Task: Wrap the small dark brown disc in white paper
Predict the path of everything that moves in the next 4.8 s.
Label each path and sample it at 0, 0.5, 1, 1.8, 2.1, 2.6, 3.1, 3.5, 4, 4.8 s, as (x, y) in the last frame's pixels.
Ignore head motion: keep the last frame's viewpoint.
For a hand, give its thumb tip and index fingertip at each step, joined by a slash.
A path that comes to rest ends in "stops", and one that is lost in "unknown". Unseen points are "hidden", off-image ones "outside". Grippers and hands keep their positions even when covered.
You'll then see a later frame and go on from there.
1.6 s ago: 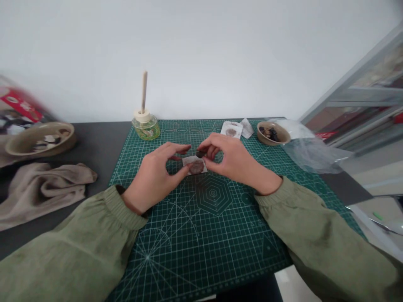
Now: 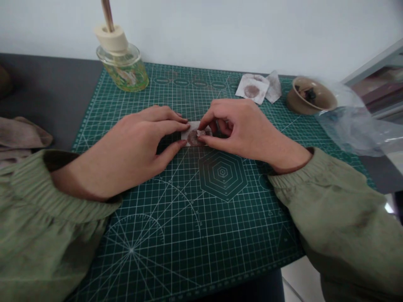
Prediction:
small dark brown disc: (201, 134) (202, 137) (193, 139) (194, 131) (196, 133) (197, 123) (197, 134) (200, 134) (199, 137) (201, 138)
left hand: (186, 139)/(190, 134) (184, 143)/(192, 135) (184, 142)/(192, 133) (182, 142)/(193, 133) (183, 144)/(195, 136) (194, 127)/(193, 119) (190, 133)/(194, 132) (190, 136)/(197, 134) stops
right hand: (196, 139)/(201, 136) (195, 140)/(200, 139) (193, 141)/(195, 139) (194, 137)/(195, 134) (196, 138)/(197, 136) (199, 158)/(200, 116) (194, 154)/(200, 125) (188, 146)/(202, 131) (189, 157)/(202, 134) (198, 170)/(203, 137)

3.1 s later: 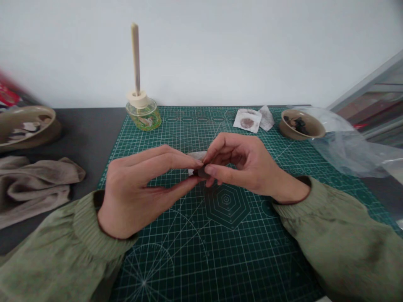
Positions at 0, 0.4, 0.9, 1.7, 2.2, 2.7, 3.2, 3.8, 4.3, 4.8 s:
right hand: (201, 190)/(205, 164) (196, 184)/(207, 167) (197, 192)/(206, 170) (205, 202)/(207, 174) (202, 199)/(207, 173) (200, 201)/(208, 173) (205, 205)/(207, 177) (203, 205)/(208, 178) (205, 207)/(210, 179) (205, 208)/(209, 178)

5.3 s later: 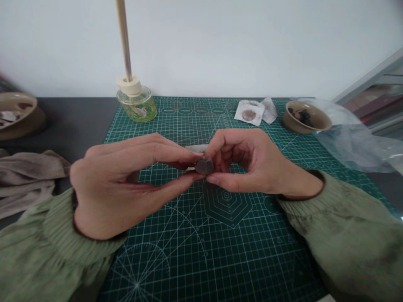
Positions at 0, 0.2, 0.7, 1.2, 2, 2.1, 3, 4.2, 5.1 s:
small dark brown disc: (205, 167) (204, 166) (203, 166) (203, 166) (203, 167) (203, 167) (203, 166) (199, 153) (206, 156)
left hand: (195, 165)/(203, 162) (195, 164)/(204, 164) (199, 169)/(207, 165) (201, 171)/(208, 163) (201, 174)/(211, 165) (201, 174)/(213, 164) (200, 173)/(205, 158) (202, 163)/(200, 153) (191, 168)/(197, 157)
right hand: (205, 205)/(209, 172) (202, 201)/(209, 172) (201, 199)/(206, 170) (199, 199)/(207, 170) (203, 204)/(208, 169) (203, 201)/(208, 170) (200, 201)/(207, 169) (196, 176)/(198, 139) (203, 160)/(200, 155)

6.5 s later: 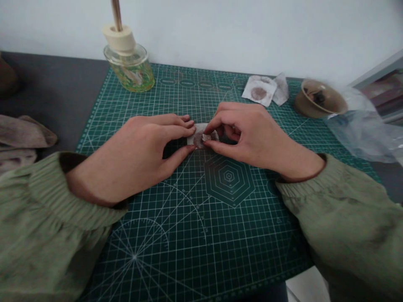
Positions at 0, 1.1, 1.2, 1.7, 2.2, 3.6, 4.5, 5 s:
small dark brown disc: (206, 138) (202, 141) (211, 135) (203, 143) (196, 138) (210, 135) stops
left hand: (194, 144)/(203, 138) (194, 146)/(203, 134) (194, 146)/(204, 134) (193, 147)/(202, 135) (193, 146)/(203, 134) (198, 141)/(207, 136) stops
right hand: (203, 140)/(204, 140) (202, 141)/(203, 141) (204, 138)/(205, 137) (201, 142)/(201, 143) (201, 139)/(201, 140) (204, 154)/(209, 128) (210, 155)/(210, 127) (213, 154)/(210, 126)

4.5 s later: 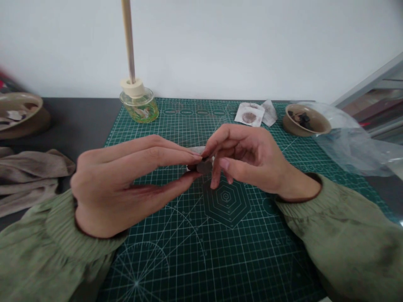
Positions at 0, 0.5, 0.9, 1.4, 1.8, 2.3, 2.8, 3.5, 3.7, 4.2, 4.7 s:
left hand: (192, 171)/(202, 165) (192, 171)/(200, 164) (192, 171)/(202, 166) (191, 173)/(204, 168) (197, 176)/(205, 169) (200, 173)/(201, 165) (196, 175)/(200, 169) (197, 172)/(205, 167) (201, 174)/(204, 165) (201, 174)/(200, 165) (204, 171)/(197, 165)
right hand: (204, 183)/(202, 160) (205, 184)/(202, 159) (203, 191)/(203, 159) (202, 190)/(205, 160) (212, 206)/(204, 160) (211, 201)/(204, 162) (210, 203)/(206, 162) (212, 202)/(199, 160) (211, 203)/(203, 159) (205, 200)/(204, 163) (201, 199)/(202, 164)

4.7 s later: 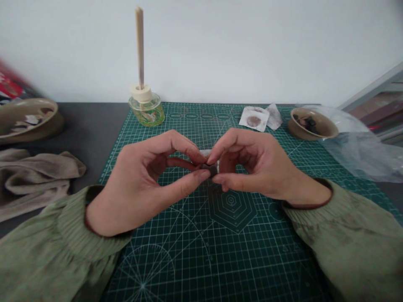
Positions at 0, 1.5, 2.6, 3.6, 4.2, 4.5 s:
small dark brown disc: (210, 170) (210, 172) (210, 163) (214, 162) (211, 160) (214, 160)
left hand: (210, 175)/(205, 168) (208, 181)/(201, 172) (199, 176)/(206, 169) (204, 177)/(204, 168) (203, 178)/(206, 172) (201, 177)/(206, 168)
right hand: (208, 203)/(209, 168) (211, 199)/(209, 165) (208, 168)/(207, 165) (206, 167)/(209, 166) (207, 166)/(208, 163) (209, 165)/(211, 162)

